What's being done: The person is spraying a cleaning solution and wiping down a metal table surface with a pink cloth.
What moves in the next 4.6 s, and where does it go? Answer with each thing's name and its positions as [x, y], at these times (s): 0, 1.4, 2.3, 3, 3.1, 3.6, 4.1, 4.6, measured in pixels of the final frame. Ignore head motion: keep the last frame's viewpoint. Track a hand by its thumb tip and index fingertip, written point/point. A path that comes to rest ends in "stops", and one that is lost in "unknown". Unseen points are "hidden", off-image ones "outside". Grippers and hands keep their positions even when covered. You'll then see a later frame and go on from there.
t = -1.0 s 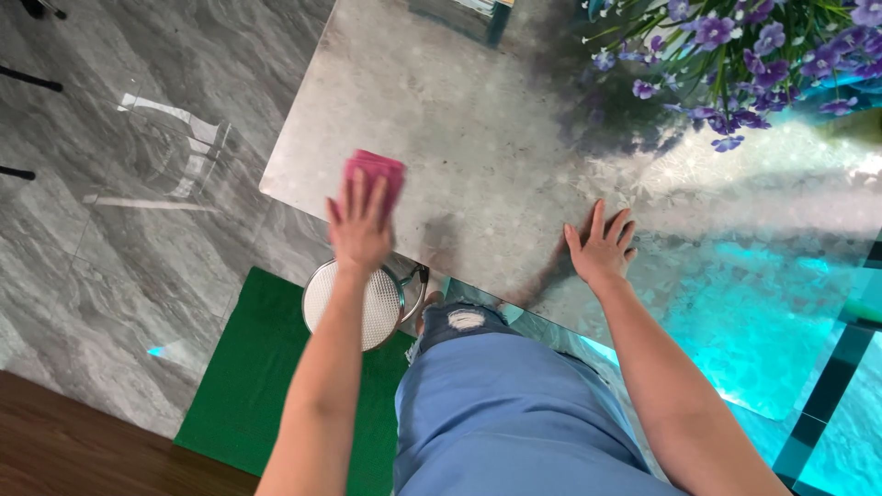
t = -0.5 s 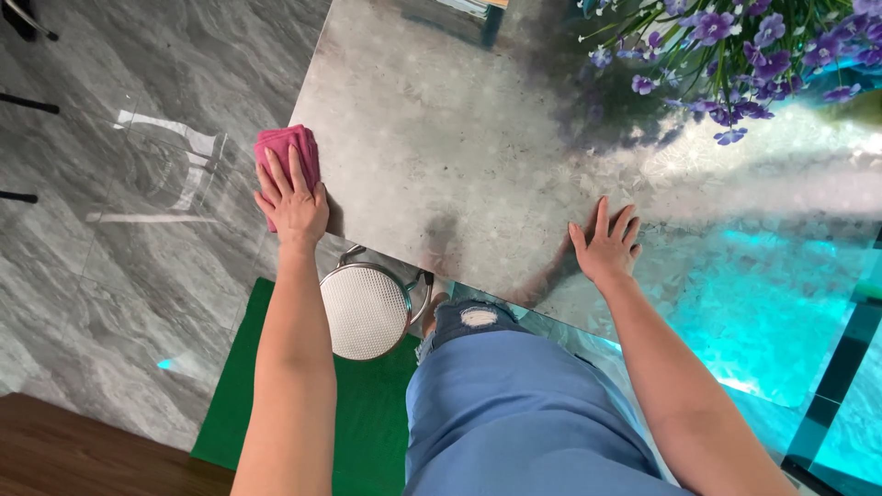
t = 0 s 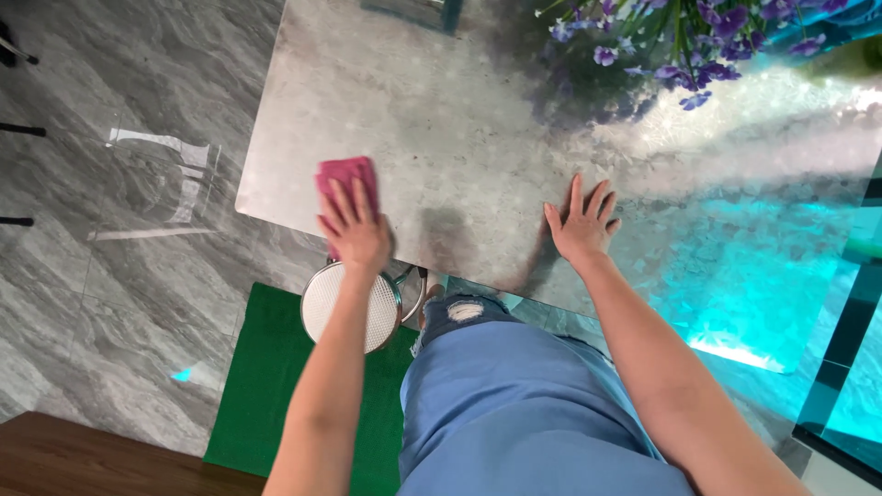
folded pink cloth: [347, 200] [536, 106] [544, 150] [543, 241] [536, 240] [523, 200] [559, 109] [570, 116]
left hand: [381, 213]/[352, 179] [559, 141]/[557, 90] [553, 183]/[561, 135] [517, 202]/[494, 167] [495, 180]/[468, 145] [490, 174]/[450, 128] [496, 190]/[450, 132] [504, 187]/[458, 125]
right hand: [544, 207]/[579, 175] [586, 206]/[631, 189] [594, 192]/[639, 174] [563, 228]/[590, 191] [522, 249]/[543, 210] [493, 217]/[522, 168] [528, 105]/[564, 66] [540, 130]/[569, 83]

